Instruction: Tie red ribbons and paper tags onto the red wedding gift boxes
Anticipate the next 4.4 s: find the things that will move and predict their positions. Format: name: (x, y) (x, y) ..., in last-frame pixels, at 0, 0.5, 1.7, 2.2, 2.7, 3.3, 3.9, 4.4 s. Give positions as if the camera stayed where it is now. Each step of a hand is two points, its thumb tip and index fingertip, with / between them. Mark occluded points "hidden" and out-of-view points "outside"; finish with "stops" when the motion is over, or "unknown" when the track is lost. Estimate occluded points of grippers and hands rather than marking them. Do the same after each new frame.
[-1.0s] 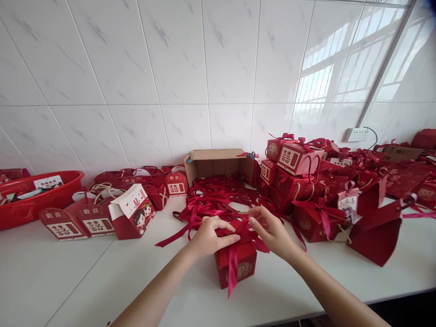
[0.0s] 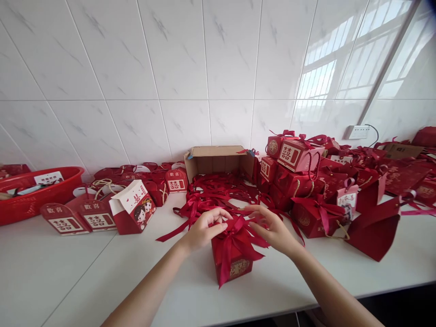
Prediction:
left hand: (227, 224)/(232, 222) (222, 232)/(228, 222) (224, 216)/(216, 213) (228, 224)/(228, 226) (234, 234)/(230, 238) (223, 215)/(229, 216) (218, 215)/(223, 213) (220, 219)/(224, 220)
right hand: (250, 223)/(245, 212) (246, 229)/(234, 222) (230, 236)/(233, 241) (232, 217)/(236, 223) (232, 202)/(240, 211) (246, 202)/(246, 206) (257, 233)/(258, 227) (232, 273)/(256, 233)

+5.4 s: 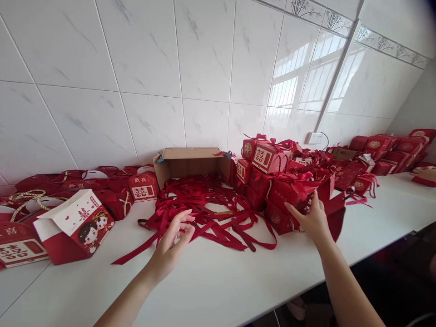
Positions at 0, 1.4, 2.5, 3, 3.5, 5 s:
red and white cartoon couple gift box: (75, 226) hidden (195, 311) (189, 310) (185, 286) (207, 237)
right hand: (285, 203)/(315, 189) (285, 270)/(281, 248) (204, 280)/(211, 285) (204, 282)/(200, 288) (232, 209)/(226, 210) (223, 191)/(227, 189)

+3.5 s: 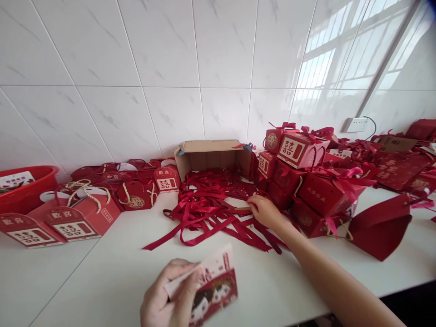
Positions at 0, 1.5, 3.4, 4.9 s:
red and white cartoon couple gift box: (210, 287) (229, 234) (233, 238) (227, 232)
left hand: (195, 270)/(191, 274) (215, 215)/(219, 221) (212, 212)/(215, 218) (225, 188)/(225, 187)
right hand: (253, 204)/(246, 204) (243, 184)/(247, 182) (234, 186)/(236, 182) (233, 194)/(229, 179)

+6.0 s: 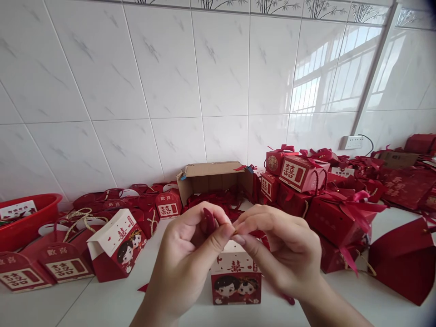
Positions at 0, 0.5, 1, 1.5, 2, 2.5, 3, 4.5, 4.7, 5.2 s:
red and white cartoon couple gift box: (236, 274) (236, 274) (236, 274) (236, 274) (236, 274) (235, 274) (231, 220) (242, 228) (247, 217) (229, 235)
short dark red handle strap: (210, 222) (211, 213) (221, 269) (227, 269) (240, 228) (293, 259) (249, 235) (233, 218) (229, 210) (201, 259)
small gold fastener: (234, 230) (239, 220) (237, 231) (242, 233) (251, 215) (316, 196) (269, 205) (244, 206) (250, 195) hidden
left hand: (232, 221)/(229, 234) (214, 208)/(220, 197) (224, 220)/(225, 219) (233, 225)/(237, 231) (233, 222)/(239, 226) (218, 266)/(221, 227) (219, 200)/(208, 181) (232, 220)/(223, 199) (232, 216)/(217, 197) (191, 220)/(179, 188)
right hand: (239, 239)/(236, 241) (243, 227)/(241, 229) (242, 236)/(238, 238) (248, 238)/(244, 237) (254, 221)/(253, 218) (317, 199)/(327, 194) (268, 210)/(271, 209) (247, 208)/(260, 204) (249, 196)/(265, 195) (234, 241)/(245, 242)

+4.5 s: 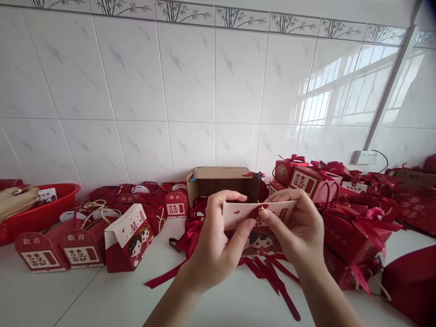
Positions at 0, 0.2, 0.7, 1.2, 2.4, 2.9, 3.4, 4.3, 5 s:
red and white cartoon couple gift box: (258, 229) (262, 220) (247, 233) (263, 234) (260, 221) (265, 234) (262, 301) outside (409, 264)
short dark red handle strap: (249, 218) (244, 211) (224, 251) (238, 267) (249, 259) (255, 242) (253, 231) outside hidden
small gold fastener: (261, 208) (266, 199) hidden hidden hidden hidden (266, 248) hidden hidden
left hand: (249, 221)/(241, 200) (246, 218)/(232, 199) (215, 214)/(205, 185) (243, 233)/(256, 231) (248, 248)/(263, 244) (250, 241)/(249, 220) (258, 238)/(255, 231) (226, 239)/(225, 205) (136, 226)/(116, 216)
right hand: (263, 211)/(277, 208) (265, 199)/(281, 200) (250, 241)/(261, 241) (256, 244)/(268, 250) (264, 238)/(276, 247) (263, 231)/(285, 229) (273, 269)/(277, 243) outside (266, 267)/(259, 267)

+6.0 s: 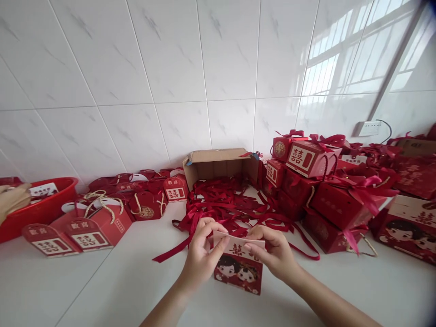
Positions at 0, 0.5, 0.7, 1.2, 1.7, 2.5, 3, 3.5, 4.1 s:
red and white cartoon couple gift box: (239, 263) (210, 243) (201, 236) (209, 242) (222, 255) (235, 250) stops
small gold fastener: hidden hidden hidden hidden hidden (252, 216) (252, 225) (252, 234) (254, 235)
left hand: (229, 237)/(228, 235) (205, 227)/(203, 229) (193, 218)/(189, 219) (206, 224)/(198, 227) (215, 234)/(210, 237) (239, 216)/(255, 206) (239, 222)/(250, 219) (238, 226)/(247, 236) (234, 225)/(245, 239)
right hand: (244, 246)/(249, 250) (264, 204)/(260, 209) (267, 228)/(262, 230) (268, 227)/(259, 230) (268, 231)/(268, 239) (254, 231)/(254, 215) (256, 242)/(254, 224) (261, 249)/(253, 235) (254, 246)/(258, 240)

